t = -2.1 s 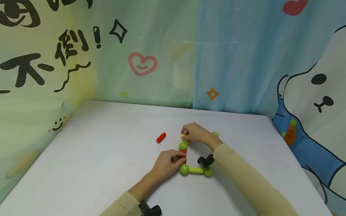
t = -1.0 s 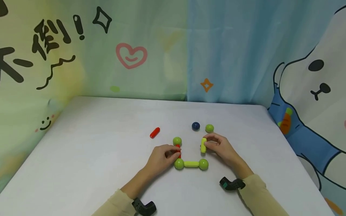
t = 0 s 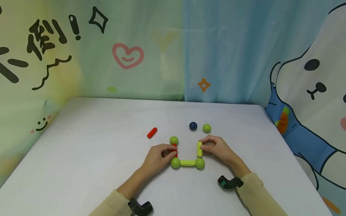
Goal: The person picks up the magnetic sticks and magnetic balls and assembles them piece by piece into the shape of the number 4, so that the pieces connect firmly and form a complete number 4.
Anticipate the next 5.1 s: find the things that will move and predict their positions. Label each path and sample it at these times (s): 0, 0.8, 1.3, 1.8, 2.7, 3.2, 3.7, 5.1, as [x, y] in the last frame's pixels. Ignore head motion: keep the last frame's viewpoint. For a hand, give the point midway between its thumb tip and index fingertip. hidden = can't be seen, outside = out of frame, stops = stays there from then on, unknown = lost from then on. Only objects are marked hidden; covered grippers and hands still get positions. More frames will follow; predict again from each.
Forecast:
right hand: [203, 144] [202, 144] [201, 145] [201, 145] [202, 142] [202, 141] [203, 140] [213, 126]

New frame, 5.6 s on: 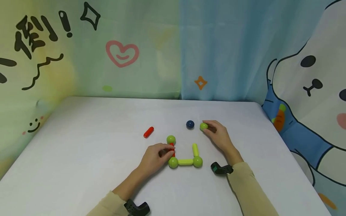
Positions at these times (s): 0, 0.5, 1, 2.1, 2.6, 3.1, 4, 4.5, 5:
green magnetic ball: [204, 127] [203, 127] [203, 129] [198, 132] [197, 133] [196, 136] [194, 138] stops
right hand: [207, 125] [207, 125] [205, 126] [201, 130] [200, 131] [199, 133] [198, 136] stops

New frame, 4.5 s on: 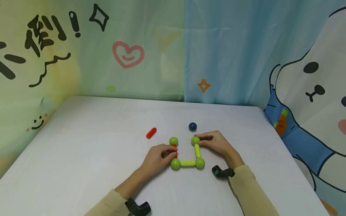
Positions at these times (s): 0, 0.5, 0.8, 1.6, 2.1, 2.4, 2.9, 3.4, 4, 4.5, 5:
right hand: [200, 138] [200, 139] [200, 139] [199, 138] [201, 134] [200, 128] [178, 120] [163, 125] [159, 129] stops

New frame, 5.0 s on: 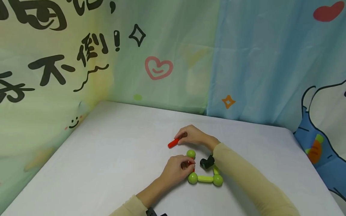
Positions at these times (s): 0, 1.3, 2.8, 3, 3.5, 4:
red magnetic stick: [174, 143] [206, 137] [225, 189] [222, 194] [219, 197] [219, 196]
right hand: [180, 140] [212, 140] [227, 186] [224, 193] stops

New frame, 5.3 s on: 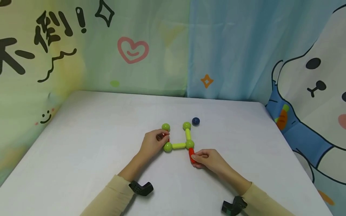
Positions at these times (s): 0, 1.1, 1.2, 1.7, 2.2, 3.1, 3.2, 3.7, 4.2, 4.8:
yellow-green magnetic stick: [188, 134] [181, 119] stops
green magnetic ball: [187, 126] [181, 112] stops
red magnetic stick: [192, 155] [183, 136] stops
dark blue magnetic ball: [196, 121] [196, 121] [196, 121] [196, 121] [196, 121] [197, 129] [195, 132] [194, 141] [189, 144] [186, 144]
assembly of magnetic sticks and green balls: [176, 146] [169, 128] stops
left hand: [173, 135] [167, 118] stops
right hand: [196, 155] [187, 137] [187, 136] [199, 126] [199, 121] [197, 128] [196, 130] [195, 140] [191, 144] [190, 144]

